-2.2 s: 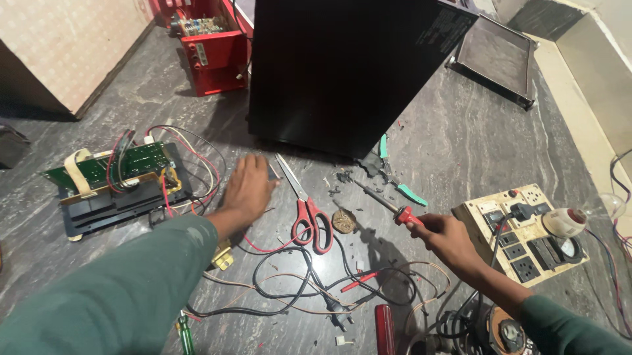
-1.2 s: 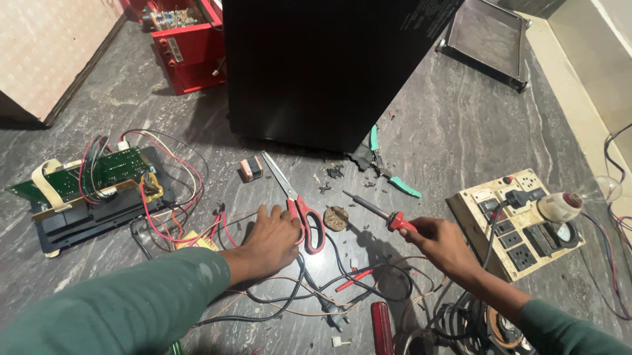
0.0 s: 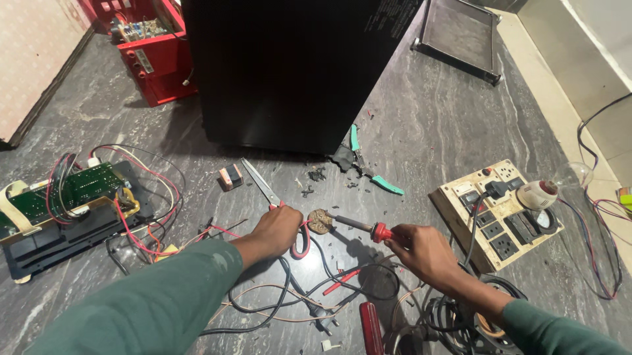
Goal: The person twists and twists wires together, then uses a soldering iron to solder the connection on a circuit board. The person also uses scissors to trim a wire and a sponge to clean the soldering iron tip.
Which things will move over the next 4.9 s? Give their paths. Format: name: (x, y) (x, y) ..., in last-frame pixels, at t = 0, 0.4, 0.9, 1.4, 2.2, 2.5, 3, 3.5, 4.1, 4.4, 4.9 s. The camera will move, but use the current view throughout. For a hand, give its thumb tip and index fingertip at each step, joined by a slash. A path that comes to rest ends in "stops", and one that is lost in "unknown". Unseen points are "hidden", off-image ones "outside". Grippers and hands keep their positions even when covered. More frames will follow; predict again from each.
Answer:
left hand: (289, 227)/(292, 228) (296, 227)/(302, 227) (297, 229)/(305, 229) (300, 231)/(305, 228) (296, 236)/(305, 234) (297, 237)/(303, 233) (296, 236)/(307, 231) (294, 235)/(306, 227) stops

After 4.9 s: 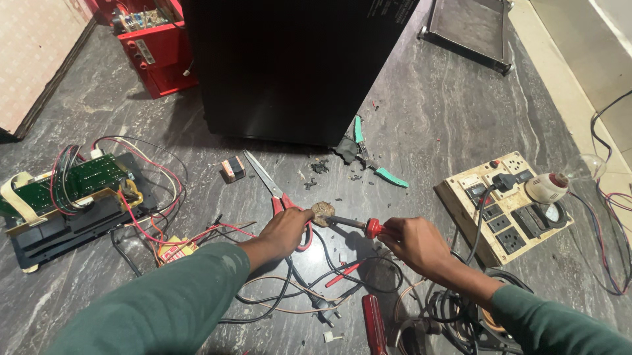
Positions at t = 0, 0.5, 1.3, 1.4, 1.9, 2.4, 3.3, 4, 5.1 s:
red-handled soldering iron: (370, 228) (374, 226) (370, 197) (370, 198) (377, 210) (371, 224) (305, 23) (279, 122) (290, 128)
small black and copper block: (233, 169) (233, 169) (233, 169) (233, 169) (242, 170) (250, 170) (38, 99) (76, 154) (256, 201)
left hand: (297, 228)/(311, 215) (299, 228)/(311, 216) (252, 196)/(256, 184) (247, 182)/(252, 170) (245, 171)/(242, 151) (245, 170)/(243, 160) (93, 112)/(61, 82) (120, 163)/(103, 134) (283, 182)/(280, 181)
right hand: (382, 237)/(386, 231) (384, 235)/(390, 228) (378, 208)/(387, 204) (380, 209)/(389, 204) (386, 219)/(395, 218) (381, 233)/(389, 232) (309, 50)/(310, 53) (289, 133)/(292, 139) (278, 166)/(290, 161)

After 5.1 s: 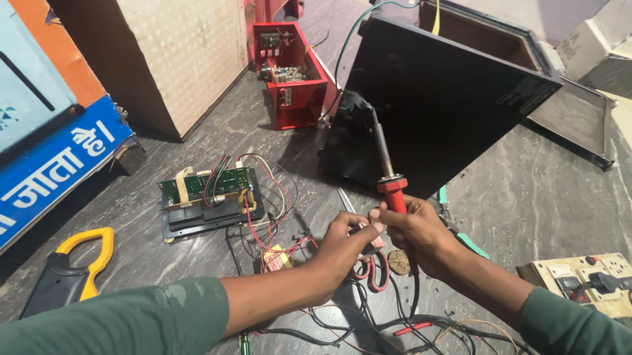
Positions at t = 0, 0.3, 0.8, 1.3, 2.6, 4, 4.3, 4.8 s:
red-handled soldering iron: (392, 183) (395, 171) (345, 167) (313, 79) (313, 206) (341, 183) (335, 188) (328, 195)
small black and copper block: (371, 240) (344, 237) (252, 208) (212, 190) (221, 220) hidden hidden hidden
green circuit board on black panel: (210, 200) (210, 200) (210, 200) (210, 200) (213, 198) (226, 215) (226, 217) (226, 227)
left hand: (376, 228)/(369, 227) (357, 241)/(353, 237) (265, 203)/(266, 205) (221, 187)/(215, 190) (226, 219)/(221, 220) (200, 214)/(195, 217) (199, 211)/(191, 216) (247, 201)/(245, 200)
right hand: (374, 213)/(386, 211) (370, 204)/(388, 199) (346, 177)/(347, 191) (320, 103)/(321, 113) (321, 210)/(327, 205) (346, 198)/(366, 195) (338, 196)/(347, 197) (333, 201)/(341, 196)

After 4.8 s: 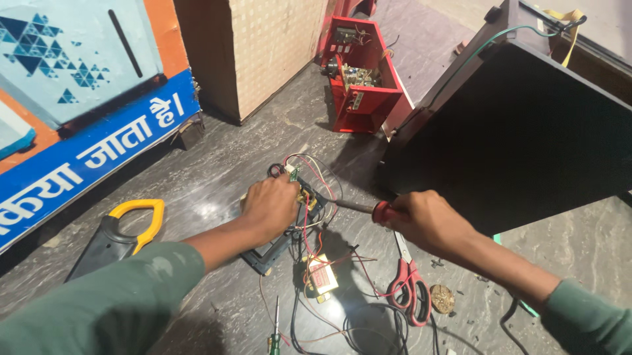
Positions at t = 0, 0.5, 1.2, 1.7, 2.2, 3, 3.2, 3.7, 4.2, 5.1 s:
red-handled soldering iron: (379, 212) (366, 216) (355, 216) (354, 217) stops
left hand: (292, 199)/(290, 197) (296, 198)/(297, 194) (300, 197)/(302, 193) stops
right hand: (385, 221)/(392, 216) (370, 220)/(386, 226) (359, 217)/(372, 226) (358, 219)/(372, 227) (357, 216)/(370, 226) stops

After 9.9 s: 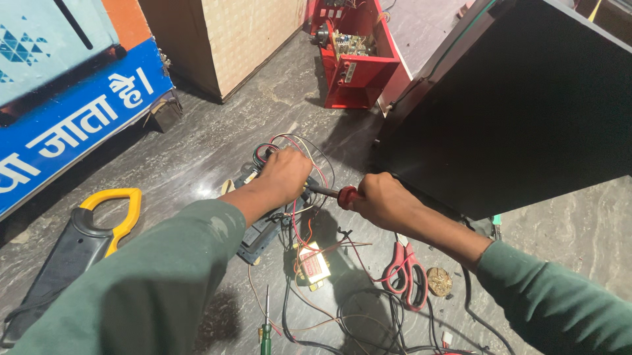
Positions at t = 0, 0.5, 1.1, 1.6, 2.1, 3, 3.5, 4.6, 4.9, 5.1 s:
left hand: (294, 181)/(298, 174) (295, 180)/(299, 175) (296, 181)/(297, 172) (291, 175)/(293, 161) (293, 170)/(291, 165) (294, 168)/(293, 162) stops
right hand: (350, 204)/(369, 205) (349, 202)/(368, 205) (350, 202)/(372, 204) (360, 202)/(379, 205) (353, 202)/(371, 206) (348, 200)/(368, 206) (350, 200)/(366, 206) (350, 198)/(362, 204) (361, 202)/(375, 204) (363, 203)/(377, 206)

